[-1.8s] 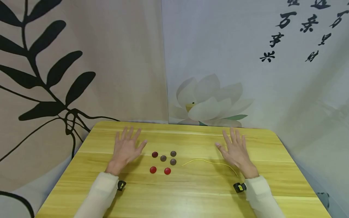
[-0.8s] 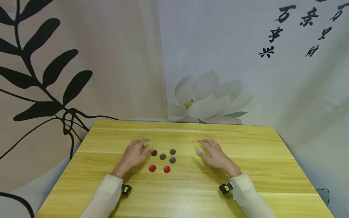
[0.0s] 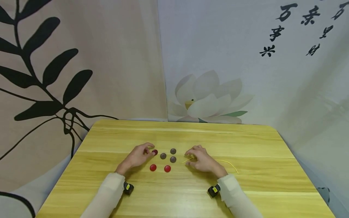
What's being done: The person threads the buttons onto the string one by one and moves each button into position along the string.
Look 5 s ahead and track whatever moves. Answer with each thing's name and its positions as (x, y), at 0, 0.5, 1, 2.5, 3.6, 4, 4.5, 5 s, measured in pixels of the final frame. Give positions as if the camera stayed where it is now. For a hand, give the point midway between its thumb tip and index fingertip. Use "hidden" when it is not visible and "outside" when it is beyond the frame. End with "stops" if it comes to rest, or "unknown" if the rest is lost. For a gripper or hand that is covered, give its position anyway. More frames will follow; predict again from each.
dark red button: (155, 152) (155, 152) (155, 152) (155, 153) (157, 148) (162, 148) (164, 147) (167, 147)
yellow string: (220, 160) (220, 160) (219, 160) (222, 160) (224, 162) (227, 163) stops
left hand: (151, 150) (153, 151) (152, 151) (150, 153) (152, 149) (157, 148) (158, 148) (162, 147)
right hand: (182, 160) (183, 162) (182, 162) (185, 161) (187, 154) (189, 152) (189, 150) (187, 150)

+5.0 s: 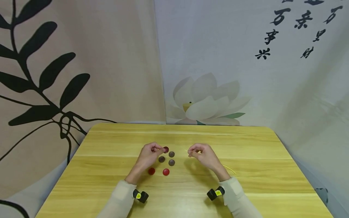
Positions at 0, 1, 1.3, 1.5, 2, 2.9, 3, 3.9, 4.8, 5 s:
dark red button: (166, 150) (174, 147) (175, 148) (176, 148) (177, 148) (180, 149) stops
yellow string: (225, 167) (197, 149) (197, 150) (196, 150) (195, 152) (196, 152) (196, 153) (215, 167) stops
left hand: (161, 150) (168, 148) (170, 148) (171, 148) (172, 149) (174, 150) stops
right hand: (186, 152) (183, 150) (183, 150) (182, 151) (181, 152) (182, 152) (182, 152) (179, 151) stops

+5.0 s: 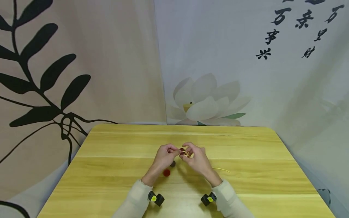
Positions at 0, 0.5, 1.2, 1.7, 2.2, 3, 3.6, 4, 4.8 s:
yellow string: (214, 168) (212, 168) (213, 169) (212, 168) (212, 168) (213, 168) (214, 169) (215, 169) (181, 153)

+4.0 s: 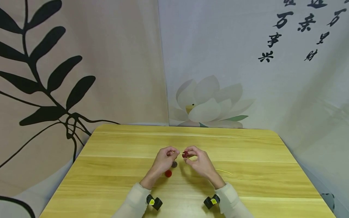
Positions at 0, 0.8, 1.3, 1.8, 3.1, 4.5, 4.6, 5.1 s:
dark red button: (185, 154) (188, 156) (191, 156) (192, 157) (195, 159) (200, 162) stops
yellow string: (217, 170) (183, 154) (184, 154) (185, 155) (185, 156) stops
left hand: (176, 152) (174, 152) (173, 152) (172, 152) (171, 152) (168, 151) stops
right hand: (181, 156) (184, 157) (187, 158) (187, 158) (190, 160) (195, 163) stops

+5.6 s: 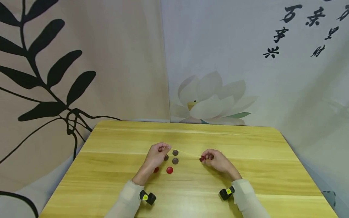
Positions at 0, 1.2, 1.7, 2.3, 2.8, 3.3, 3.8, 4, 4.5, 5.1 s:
yellow string: (188, 154) (189, 153) (189, 152) (189, 153) (188, 154) (188, 154) (191, 158) (191, 159) stops
left hand: (167, 148) (169, 147) (170, 144) (174, 144) (176, 144) (176, 144) (168, 144) (165, 144) (170, 146) (173, 150)
right hand: (199, 160) (199, 160) (199, 158) (192, 148) (181, 146) (182, 148) (185, 146) (186, 147) (187, 148) (187, 150)

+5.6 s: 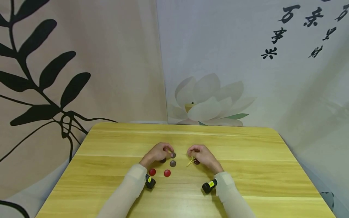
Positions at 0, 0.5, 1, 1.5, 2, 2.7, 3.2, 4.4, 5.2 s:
yellow string: (189, 163) (189, 164) (189, 164) (189, 164) (188, 163) (188, 161) (190, 160) (217, 169) (217, 168)
gray-brown button: (173, 155) (173, 155) (172, 154) (172, 152) (171, 149) (169, 147) (170, 146) (175, 148) (177, 149)
left hand: (170, 154) (170, 154) (168, 153) (167, 150) (165, 148) (164, 146) (165, 145) (170, 148) (171, 148)

